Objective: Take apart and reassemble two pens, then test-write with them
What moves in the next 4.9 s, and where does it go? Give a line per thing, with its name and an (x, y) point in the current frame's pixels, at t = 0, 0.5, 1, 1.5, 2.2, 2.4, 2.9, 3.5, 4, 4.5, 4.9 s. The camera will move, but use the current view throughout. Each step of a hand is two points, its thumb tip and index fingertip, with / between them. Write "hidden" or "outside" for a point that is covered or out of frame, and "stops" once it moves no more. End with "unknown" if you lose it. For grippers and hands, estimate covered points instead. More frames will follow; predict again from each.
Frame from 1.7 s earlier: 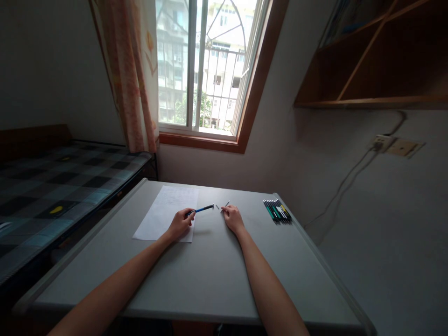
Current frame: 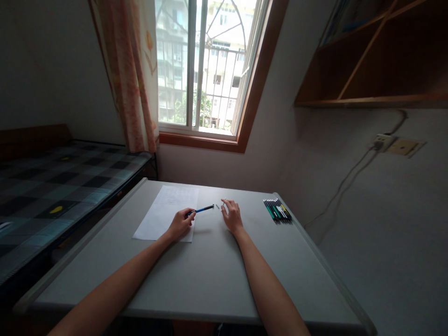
black pen grip sleeve: (209, 207) (209, 211) (212, 209) (217, 207) (227, 204) stops
right hand: (223, 207)/(221, 200) (210, 213)/(207, 208) (213, 211)/(211, 207) (217, 210)/(215, 207) (228, 207)/(225, 202) (231, 209)/(228, 204) (229, 209)/(225, 205) (229, 211)/(224, 201) (232, 210)/(227, 201) (227, 206)/(223, 202) (215, 213)/(212, 212)

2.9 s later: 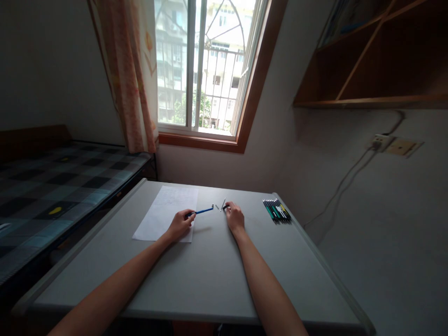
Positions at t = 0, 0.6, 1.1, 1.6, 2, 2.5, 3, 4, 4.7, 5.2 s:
small pale pen clicker piece: hidden hidden hidden hidden hidden hidden hidden (204, 220) (232, 204) (233, 205)
right hand: (229, 209)/(225, 205) (228, 211)/(223, 202) (231, 211)/(226, 201) (226, 206)/(222, 202) (214, 213)/(211, 213) (208, 222)/(206, 220) (208, 221)/(206, 219) (207, 223)/(203, 220) (233, 203)/(232, 200) (235, 208)/(231, 204)

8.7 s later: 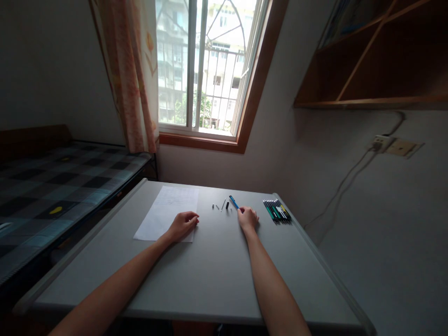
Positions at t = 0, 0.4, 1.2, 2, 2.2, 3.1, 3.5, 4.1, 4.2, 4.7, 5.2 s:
left hand: (198, 218)/(200, 219) (198, 218)/(200, 219) (198, 218)/(200, 219) (196, 220)/(199, 217) (194, 218)/(196, 216) (201, 229)/(205, 226) stops

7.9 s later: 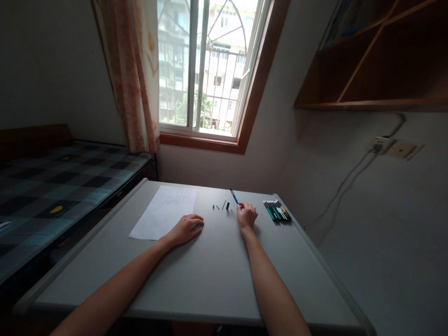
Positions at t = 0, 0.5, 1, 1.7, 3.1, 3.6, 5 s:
blue pen barrel: (236, 200) (204, 209) (200, 215) (197, 214) (199, 217) (199, 217) (196, 213)
small pale pen clicker piece: (232, 210) (232, 210) (232, 210) hidden (214, 211) (214, 211) hidden
left hand: (201, 229)/(205, 226) (196, 217)/(199, 206) (196, 217)/(200, 214) stops
right hand: (239, 206)/(239, 206) (214, 211)/(212, 209) (207, 216)/(204, 215) (233, 214)/(230, 213) (217, 213)/(213, 212) (217, 213)/(212, 211) (225, 210)/(222, 207)

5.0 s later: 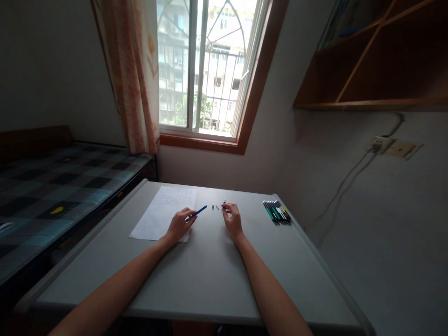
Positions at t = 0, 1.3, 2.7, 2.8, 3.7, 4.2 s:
thin ink refill: (225, 202) (225, 202) (225, 202) (225, 202) (226, 208) (227, 211)
black pen grip sleeve: (225, 206) (213, 213) (205, 212) stops
right hand: (225, 210)/(222, 207) (215, 215)/(210, 208) (222, 217)/(218, 210) (222, 217)/(217, 210) (226, 215)/(225, 216) (233, 203)/(232, 203)

